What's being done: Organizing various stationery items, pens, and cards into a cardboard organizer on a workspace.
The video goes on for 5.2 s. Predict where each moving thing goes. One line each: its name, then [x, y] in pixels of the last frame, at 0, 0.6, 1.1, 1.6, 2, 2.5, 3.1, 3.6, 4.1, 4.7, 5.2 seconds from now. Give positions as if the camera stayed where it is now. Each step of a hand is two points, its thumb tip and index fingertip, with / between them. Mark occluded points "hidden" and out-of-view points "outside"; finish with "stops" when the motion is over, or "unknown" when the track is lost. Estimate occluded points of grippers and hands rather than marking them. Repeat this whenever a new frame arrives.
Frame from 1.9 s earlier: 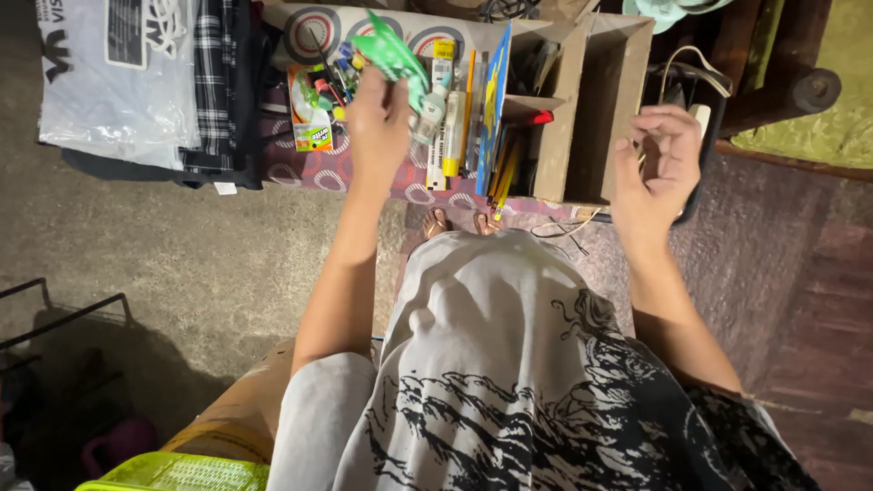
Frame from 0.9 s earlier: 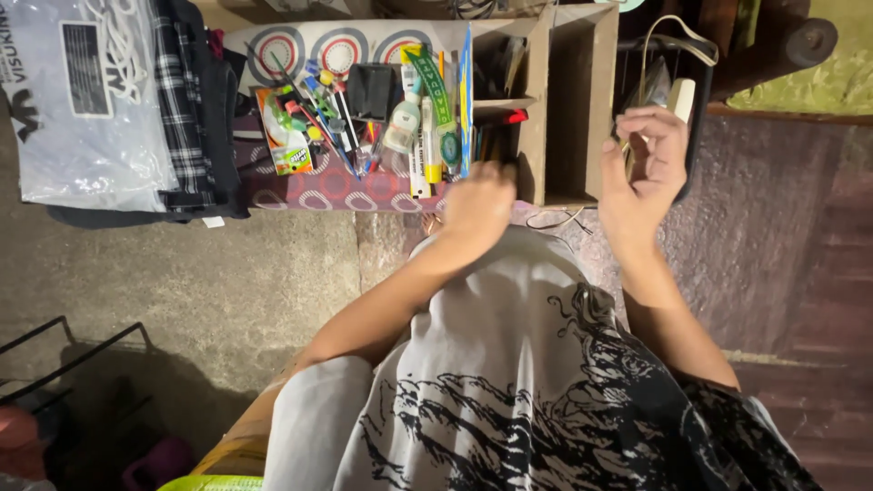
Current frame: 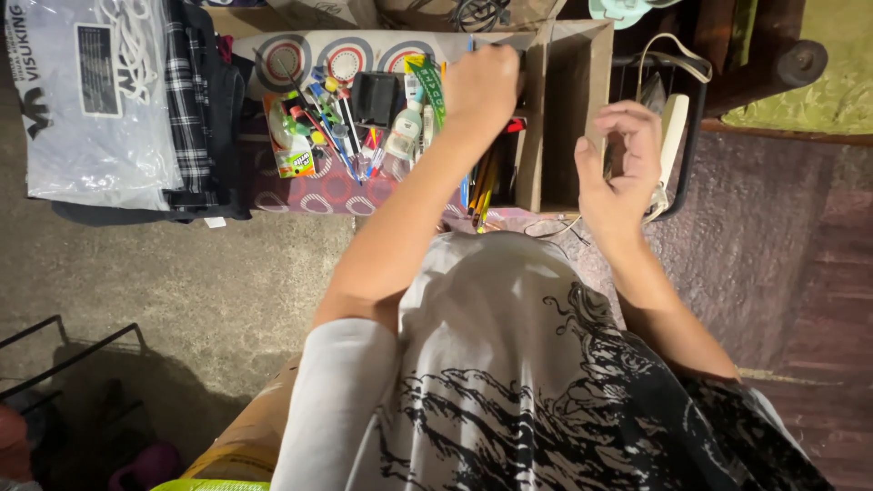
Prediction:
small yellow cartoon card: hidden [461, 58] [518, 74] hidden hidden hidden hidden hidden hidden hidden hidden
bunch of yellow pencils: [484, 188] [484, 188] [484, 188] [484, 188] [484, 188] [484, 188] [484, 188] [484, 188] [496, 159] [495, 166] [494, 170]
left hand: [521, 67]/[504, 69] [437, 47]/[422, 53] [507, 65]/[498, 65] [535, 66]/[519, 59] [497, 52]/[496, 50] [513, 83]/[514, 74] [502, 97]/[503, 94] [499, 77]/[513, 76] [501, 210]/[505, 202] [499, 211]/[504, 207] [510, 176]/[506, 170]
right hand: [583, 143]/[599, 132] [602, 152]/[620, 137] [593, 149]/[610, 134] [560, 127]/[563, 104] [537, 103]/[539, 85] [547, 109]/[549, 79] [540, 107]/[542, 77] [544, 110]/[553, 78] [558, 124]/[566, 104] [553, 144]/[560, 125] [568, 143]/[576, 123]

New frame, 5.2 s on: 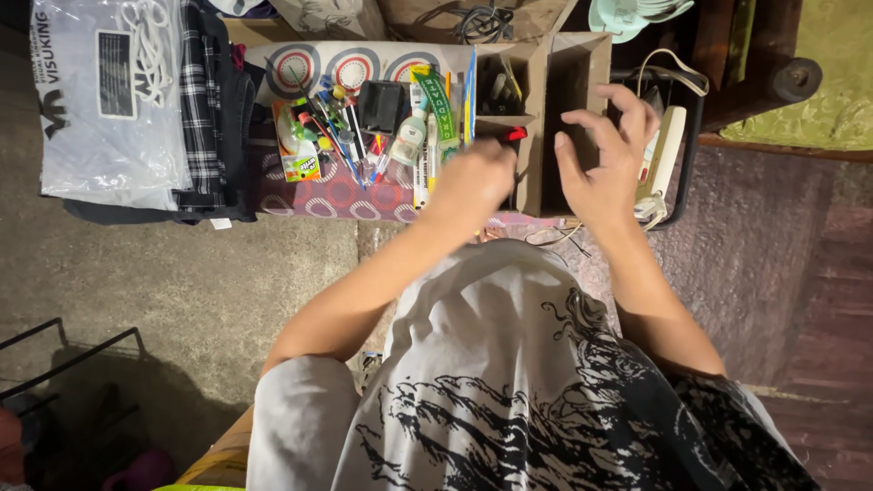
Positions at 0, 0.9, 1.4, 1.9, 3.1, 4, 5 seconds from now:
bunch of yellow pencils: [490, 169] [487, 176] [490, 169] [515, 144] [502, 191] hidden [517, 139]
red pen: [513, 135] [513, 135] [513, 135] [513, 135] [506, 127] [447, 86] [521, 113]
left hand: [505, 173]/[500, 167] [460, 207]/[451, 199] [443, 213]/[461, 186] [433, 169]/[448, 152] [499, 120]/[495, 109] [407, 75]/[417, 65] [515, 197]/[504, 195]
right hand: [560, 141]/[567, 122] [485, 236]/[474, 224] [478, 224]/[476, 214] [535, 157]/[541, 153] [526, 223]/[526, 220] [515, 162]/[511, 161] [560, 193]/[562, 183]

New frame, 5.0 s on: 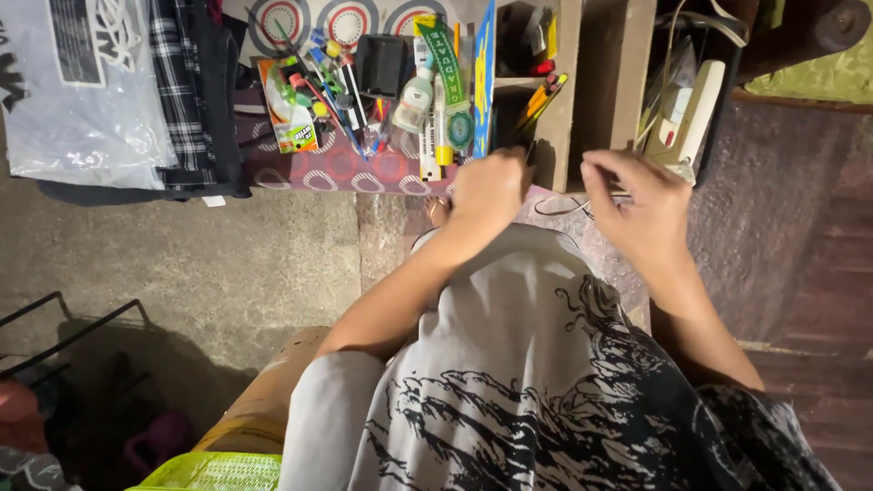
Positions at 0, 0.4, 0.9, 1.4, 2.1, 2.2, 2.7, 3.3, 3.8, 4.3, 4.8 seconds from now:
religious picture card: hidden [527, 144] [526, 140] [556, 125] [526, 120] [505, 115] [348, 98] [424, 95] [421, 92] stops
left hand: [531, 165]/[520, 162] [503, 150]/[498, 153] [493, 148]/[488, 167] [517, 123]/[518, 147] [533, 136]/[506, 78] [517, 131]/[496, 76] [377, 98]/[311, 62] [437, 105]/[386, 55] [459, 86]/[437, 65] [505, 136]/[496, 107] [460, 121]/[437, 125]
right hand: [589, 163]/[593, 152] [601, 151]/[606, 142] [558, 164]/[565, 152] [587, 128]/[600, 127] [563, 155]/[568, 143] [546, 159]/[554, 127] [622, 144]/[754, 86] [612, 151]/[744, 105] [589, 163]/[619, 135] [571, 168]/[596, 141] [557, 174]/[589, 140]

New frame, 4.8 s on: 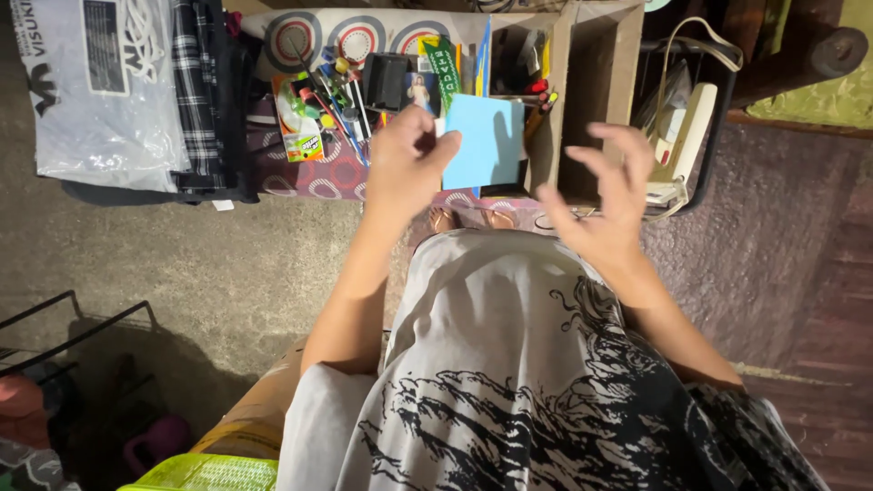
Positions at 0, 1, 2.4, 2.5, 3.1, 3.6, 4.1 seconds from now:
blue paper slip: [483, 142] [504, 68] [629, 142] [627, 143] [557, 77] [567, 88] [541, 117]
white POCO booklet: hidden [530, 95] [471, 107] [466, 104] [407, 69] [453, 94] [450, 84]
left hand: [454, 135]/[431, 138] [522, 172]/[482, 106] [443, 138]/[452, 131] [449, 142]/[457, 126] [435, 118]/[417, 100] [473, 122]/[444, 108] [506, 127]/[513, 124]
right hand: [545, 187]/[573, 155] [537, 142]/[524, 126] [589, 136]/[578, 160] [585, 136]/[572, 158] [568, 110]/[593, 81] [566, 125]/[579, 108] [511, 157]/[546, 121]

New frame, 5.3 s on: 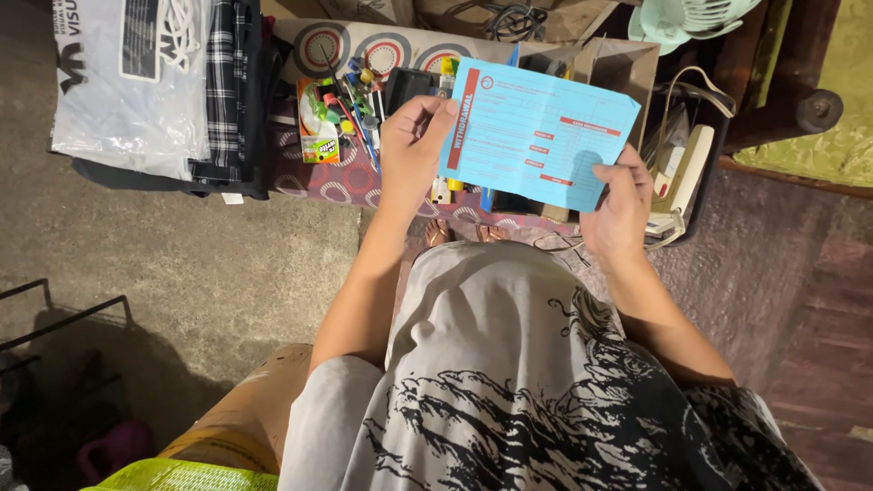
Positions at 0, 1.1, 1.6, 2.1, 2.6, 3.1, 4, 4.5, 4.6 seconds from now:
blue paper slip: [537, 134] [446, 103] [474, 134] [463, 139] [463, 139] [463, 139] [478, 134] stops
white POCO booklet: [477, 101] [477, 101] [477, 101] [477, 101] [477, 101] [477, 101] [488, 129] hidden hidden
glue stick with yellow cap: [454, 184] [454, 184] [454, 184] [454, 184] [454, 184] [454, 184] [447, 173] [444, 166] [444, 166]
left hand: [453, 105]/[456, 113] [433, 104]/[432, 107] [463, 132]/[445, 108] [514, 210]/[512, 210] [535, 195]/[536, 200] [540, 125]/[543, 115] [461, 161]/[470, 151] [469, 188]/[445, 169] [470, 192]/[447, 171]
right hand: [603, 167]/[596, 144] [591, 146]/[626, 98] [586, 156]/[631, 103] [604, 134]/[625, 115] [607, 155]/[634, 143] [593, 164]/[619, 144] [547, 190]/[565, 165] stops

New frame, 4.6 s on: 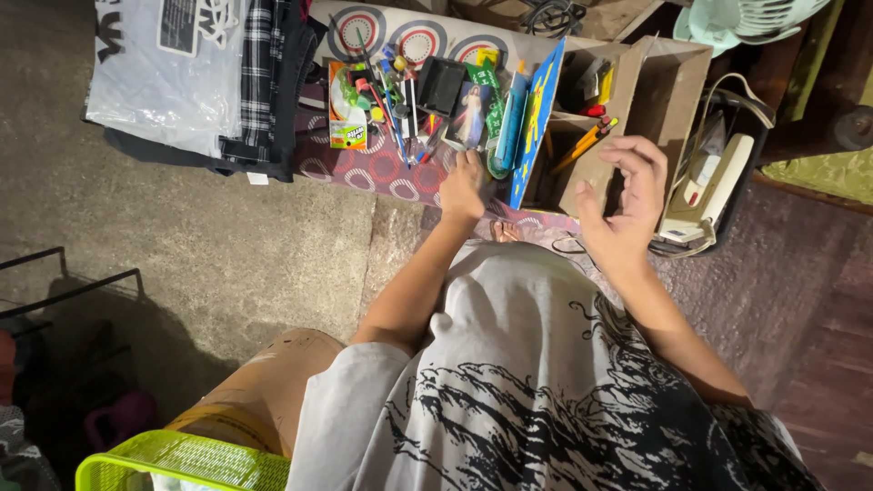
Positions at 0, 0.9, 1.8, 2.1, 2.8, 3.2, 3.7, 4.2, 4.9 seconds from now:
green graduate ribbon: [491, 95] [491, 95] [491, 95] [491, 95] [491, 95] [491, 95] [491, 95] [491, 95] [539, 97]
blue paper slip: [511, 123] [511, 123] [511, 123] [511, 123] [511, 123] [511, 123] [511, 123] [519, 131] [527, 140]
glue stick with yellow cap: [472, 154] [478, 132] [590, 194] [622, 212] [622, 212] [622, 212] [622, 212] [622, 212] hidden
long white and yellow packet: [467, 168] [467, 168] [467, 168] [470, 157] [480, 122] [471, 85] [540, 116] [583, 136] [583, 136]
left hand: [496, 183]/[474, 160] [476, 140]/[461, 127] [633, 216]/[634, 208] [513, 113]/[513, 100] [465, 165]/[453, 156] [443, 133]/[434, 123] [569, 146]/[566, 149] [545, 116]/[545, 76] [507, 130]/[519, 115]
right hand: [583, 183]/[606, 156] [735, 152]/[809, 114] [704, 169]/[756, 158] [682, 161]/[727, 149] [636, 164]/[674, 150] [647, 163]/[687, 150] [650, 173]/[685, 159] [638, 174]/[677, 159] [602, 176]/[636, 155]

